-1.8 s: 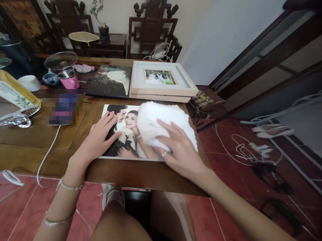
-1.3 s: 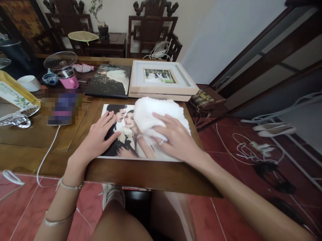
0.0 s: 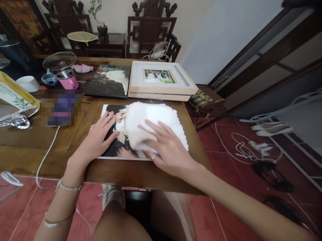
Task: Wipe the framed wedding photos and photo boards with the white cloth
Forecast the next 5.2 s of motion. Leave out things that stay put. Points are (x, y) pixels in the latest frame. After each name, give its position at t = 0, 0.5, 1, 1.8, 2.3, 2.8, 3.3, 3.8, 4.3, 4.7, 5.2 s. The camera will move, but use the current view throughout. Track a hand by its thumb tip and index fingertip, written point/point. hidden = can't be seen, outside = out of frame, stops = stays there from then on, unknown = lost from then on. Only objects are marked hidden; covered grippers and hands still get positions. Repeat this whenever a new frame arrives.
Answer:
white fluffy cloth: (154, 126) (160, 115) (147, 151) (148, 145) (147, 112) (140, 153) (146, 118) (157, 129) (133, 146) (157, 124) (124, 109)
left hand: (120, 131)/(119, 116) (117, 130)/(117, 116) (114, 128)/(117, 116) (114, 128)/(114, 114) (114, 128)/(115, 115) (112, 130)/(115, 115) (114, 128)/(115, 116) (113, 128)/(115, 116) (107, 121)/(110, 107) (116, 129)/(119, 117) (116, 128)/(123, 119)
right hand: (149, 149)/(138, 147) (152, 129)/(146, 125) (147, 177)/(139, 177) (143, 170)/(135, 170) (138, 127)/(133, 124) (141, 182)/(130, 179) (136, 138)/(127, 132) (155, 149)/(143, 147) (130, 175)/(121, 173) (153, 141)/(145, 145) (116, 114)/(114, 121)

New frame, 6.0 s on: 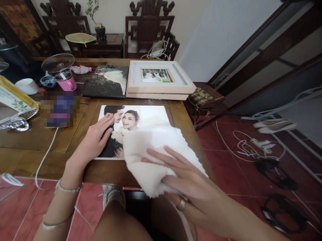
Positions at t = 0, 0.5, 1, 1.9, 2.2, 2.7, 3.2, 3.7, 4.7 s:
white fluffy cloth: (160, 157) (159, 107) (168, 155) (156, 150) (151, 118) (155, 133) (146, 111) (139, 150) (141, 152)
right hand: (164, 181)/(153, 187) (156, 115)/(156, 122) (172, 185)/(171, 191) (155, 175)/(146, 175) (145, 135)/(138, 136) (150, 154)/(142, 155) (141, 126)/(134, 126) (140, 175)/(129, 174) (143, 176)/(133, 175)

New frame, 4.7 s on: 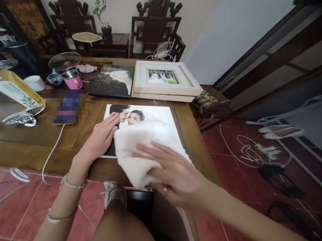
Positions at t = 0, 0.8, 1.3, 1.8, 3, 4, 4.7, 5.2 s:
white fluffy cloth: (148, 151) (135, 146) (146, 111) (144, 106) (169, 116) (168, 124) (159, 107) (154, 159)
left hand: (117, 127)/(122, 117) (114, 122)/(115, 105) (122, 128)/(125, 117) stops
right hand: (149, 175)/(140, 174) (134, 175)/(126, 173) (138, 118)/(136, 126) (140, 109)/(145, 118) (167, 125)/(171, 134) (160, 136)/(158, 141) (150, 118)/(147, 121) (146, 181)/(141, 182)

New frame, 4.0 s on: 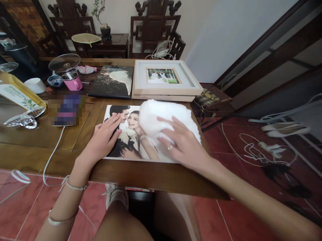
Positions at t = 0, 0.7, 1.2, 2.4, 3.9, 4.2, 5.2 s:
white fluffy cloth: (168, 125) (159, 107) (155, 159) (155, 121) (127, 107) (155, 109) (165, 110)
right hand: (160, 137)/(158, 141) (149, 119)/(147, 122) (147, 182)/(141, 183) (146, 139)/(140, 138) (121, 114)/(122, 118) (151, 116)/(154, 119) (162, 118)/(174, 121)

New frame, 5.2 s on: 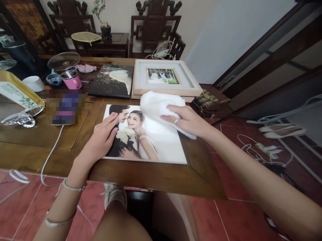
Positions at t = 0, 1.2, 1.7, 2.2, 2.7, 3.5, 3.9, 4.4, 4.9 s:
white fluffy cloth: (164, 110) (162, 113) (154, 136) (156, 130) (148, 122) (145, 140) (145, 108) (144, 146) (152, 110)
right hand: (161, 118)/(173, 121) (154, 126)/(158, 130) (158, 159)/(142, 155) (152, 152)/(144, 150) (147, 141)/(137, 138) (147, 164)/(134, 162) (138, 123)/(136, 124) (142, 170)/(130, 165) (142, 123)/(136, 121)

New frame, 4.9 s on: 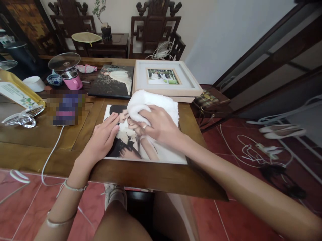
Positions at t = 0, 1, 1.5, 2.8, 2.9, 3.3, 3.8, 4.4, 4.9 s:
white fluffy cloth: (153, 110) (153, 123) (133, 112) (166, 137) (166, 123) (170, 119) (170, 132) (167, 118) (158, 127)
right hand: (142, 123)/(137, 122) (155, 138)/(157, 144) (122, 113)/(125, 119) (186, 162)/(168, 163) (178, 143)/(170, 143) (175, 140)/(165, 137) (190, 155)/(178, 155) (172, 139)/(162, 137) (171, 148)/(156, 147)

